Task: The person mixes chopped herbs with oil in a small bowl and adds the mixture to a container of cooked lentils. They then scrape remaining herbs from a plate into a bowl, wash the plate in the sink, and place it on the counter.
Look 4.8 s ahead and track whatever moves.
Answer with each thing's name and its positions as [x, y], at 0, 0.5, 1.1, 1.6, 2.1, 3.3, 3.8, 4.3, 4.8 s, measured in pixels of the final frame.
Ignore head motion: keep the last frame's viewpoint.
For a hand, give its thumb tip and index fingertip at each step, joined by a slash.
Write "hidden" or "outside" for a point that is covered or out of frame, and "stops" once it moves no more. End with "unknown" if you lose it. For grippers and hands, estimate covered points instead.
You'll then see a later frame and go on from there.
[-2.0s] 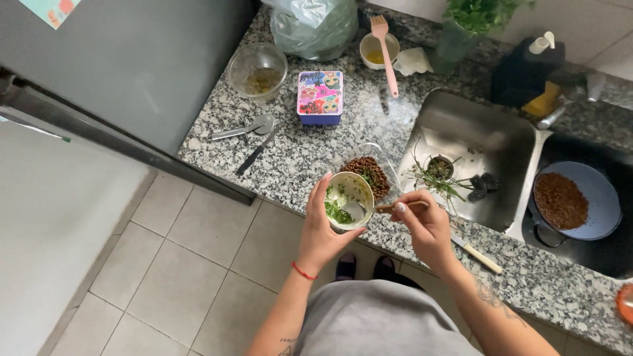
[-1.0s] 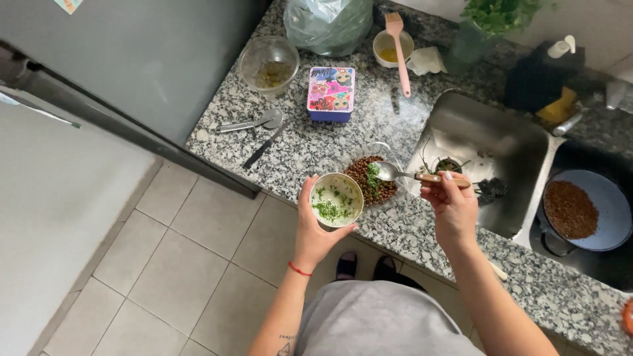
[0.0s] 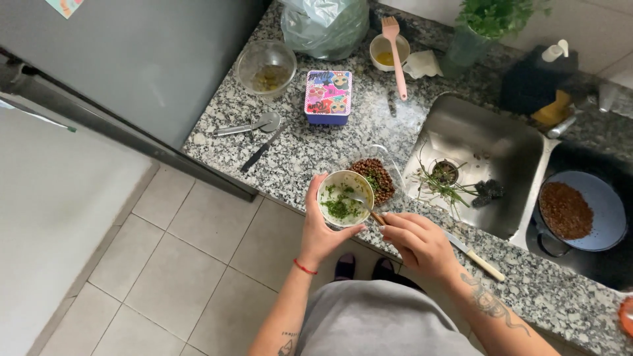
small cream bowl of chopped herbs: [345, 199] [350, 190] [388, 121] stops
metal spoon with wooden handle: [374, 214] [420, 197] [426, 199] [396, 176] [391, 176] [381, 165] [364, 188] [385, 169] [384, 167]
square glass container of lentils: [375, 178] [375, 178] [375, 178] [367, 178] [371, 179] [359, 170] stops
left hand: [365, 228]/[315, 173] [371, 213]/[324, 162] [403, 138]/[379, 90] [336, 188]/[334, 191] [342, 191]/[342, 193] [336, 185]/[332, 184] [334, 184]/[331, 182] [337, 191]/[332, 189] [332, 161]/[333, 159]
right hand: [385, 232]/[380, 230] [451, 202]/[445, 200] [442, 224]/[431, 201] [416, 204]/[400, 182] [410, 208]/[393, 183] [389, 201]/[384, 171] [379, 198]/[371, 188] [390, 184]/[384, 173] [389, 187]/[384, 172]

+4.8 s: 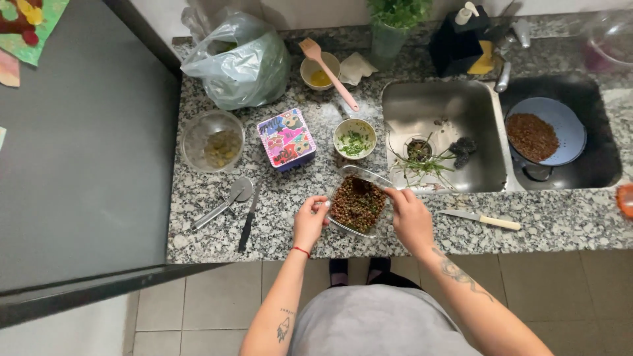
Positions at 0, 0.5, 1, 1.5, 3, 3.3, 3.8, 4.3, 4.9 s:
metal spoon with wooden handle: [381, 189] [385, 198] [402, 183] [388, 179] [390, 182] [379, 205] [375, 192] [387, 188] [358, 185]
square glass container of lentils: [358, 202] [369, 193] [369, 193] [368, 192] [362, 194] [360, 193] [358, 195] [359, 194] [354, 192]
left hand: [328, 203]/[327, 200] [360, 220]/[355, 219] [362, 223]/[357, 221] [367, 225]/[360, 224] [357, 226]/[352, 224] [356, 223]/[351, 222] [349, 223]/[345, 223] [350, 224]/[346, 223] [345, 221]/[341, 220]
right hand: [396, 205]/[384, 193] [399, 216]/[388, 202] [416, 197]/[405, 187] [408, 192]/[395, 181] [400, 193]/[389, 185] [398, 215]/[384, 205] [395, 199]/[381, 193] [401, 198]/[389, 190] [375, 192]/[364, 189]

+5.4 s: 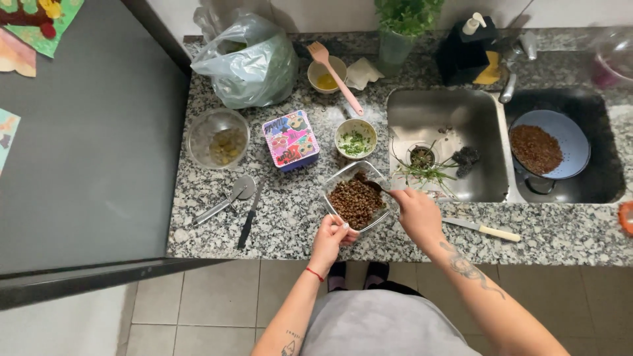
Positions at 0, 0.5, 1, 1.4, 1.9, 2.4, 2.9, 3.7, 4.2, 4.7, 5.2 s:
metal spoon with wooden handle: [388, 193] [382, 212] [375, 210] [388, 202] [391, 201] [392, 205] [387, 215] [408, 218] stops
left hand: [348, 224]/[345, 224] [354, 221]/[350, 220] [350, 224]/[347, 225] [352, 225]/[349, 224] [351, 223]/[347, 222] [341, 221]/[338, 220] [329, 206]/[326, 210] outside outside outside outside
right hand: [399, 201]/[391, 196] [393, 219]/[386, 214] [391, 215]/[380, 209] [407, 228]/[399, 213] [408, 223]/[399, 209] [409, 216]/[398, 207] [428, 223]/[431, 212] outside outside outside outside

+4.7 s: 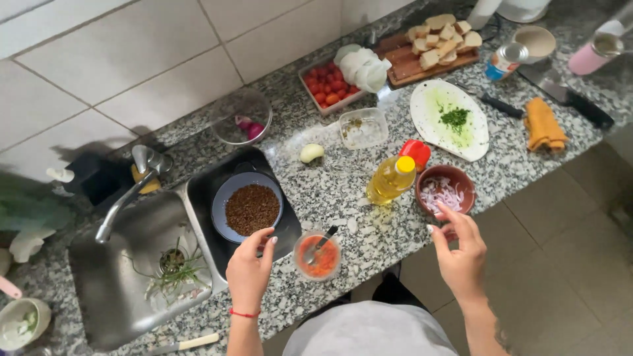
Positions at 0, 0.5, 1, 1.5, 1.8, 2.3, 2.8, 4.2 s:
left hand: [272, 240]/[273, 232] [307, 218]/[306, 211] [297, 230]/[293, 227] [305, 222]/[277, 203] [305, 220]/[288, 203] [290, 216]/[303, 235] [299, 201]/[298, 203] [310, 184]/[304, 171]
right hand: [436, 226]/[439, 205] [470, 116]/[474, 90] [463, 111]/[461, 126] [472, 123]/[502, 75] [470, 124]/[482, 96] [478, 121]/[476, 139] [489, 131]/[492, 152] [398, 196]/[390, 143]

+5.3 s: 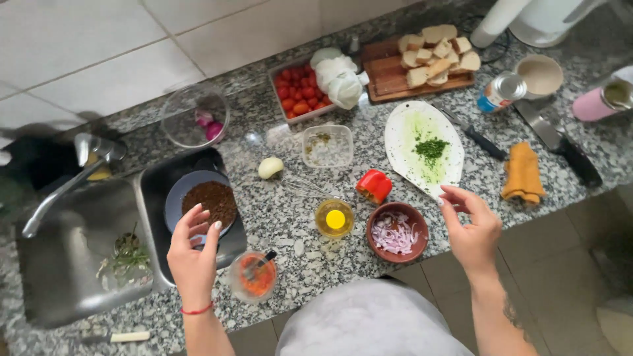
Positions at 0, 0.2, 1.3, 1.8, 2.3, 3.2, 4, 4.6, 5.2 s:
metal spoon with wooden handle: outside outside outside outside [8, 345] [14, 355] outside [271, 193] [294, 134]
square glass container of lentils: outside outside outside outside outside outside [159, 275] [230, 185] [258, 162]
left hand: [216, 225]/[202, 207] [190, 275]/[179, 261] outside outside outside outside [86, 331]/[81, 332] [194, 208]/[193, 206] [218, 173]/[219, 172]
right hand: [442, 200]/[442, 188] [410, 198]/[418, 191] outside outside outside outside outside [229, 235]/[235, 232] [275, 159]/[274, 157]

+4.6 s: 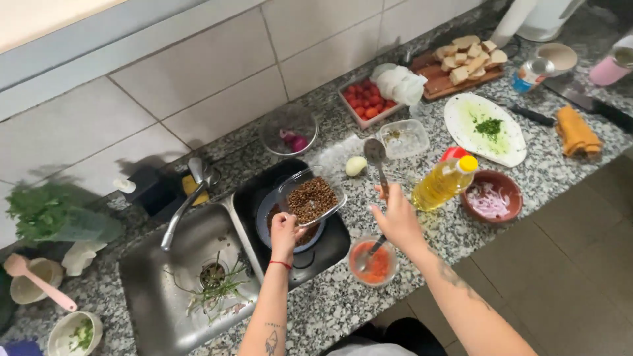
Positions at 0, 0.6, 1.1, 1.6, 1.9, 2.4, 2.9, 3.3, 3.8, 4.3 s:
metal spoon with wooden handle: [382, 178] [372, 131] [370, 136] [364, 145] [352, 121] [344, 144] stops
square glass container of lentils: [311, 199] [332, 174] [341, 168] [337, 161] [324, 145] [326, 138] stops
clear round bowl with red onion: [289, 131] [289, 131] [289, 131] [274, 142] [265, 143] stops
left hand: [295, 216]/[291, 216] [311, 181]/[308, 182] [314, 161]/[311, 170] [263, 159]/[257, 162] [272, 165]/[281, 178] [315, 161]/[310, 165] [299, 215]/[299, 217] [473, 243]/[466, 246] outside [627, 170]/[601, 156]
right hand: [373, 206]/[381, 200] [375, 150]/[375, 148] [370, 152]/[374, 147] [365, 158]/[367, 152] [351, 134]/[357, 128] [351, 143]/[354, 129] [425, 229]/[417, 227] [512, 265]/[505, 261] outside [602, 139]/[592, 125]

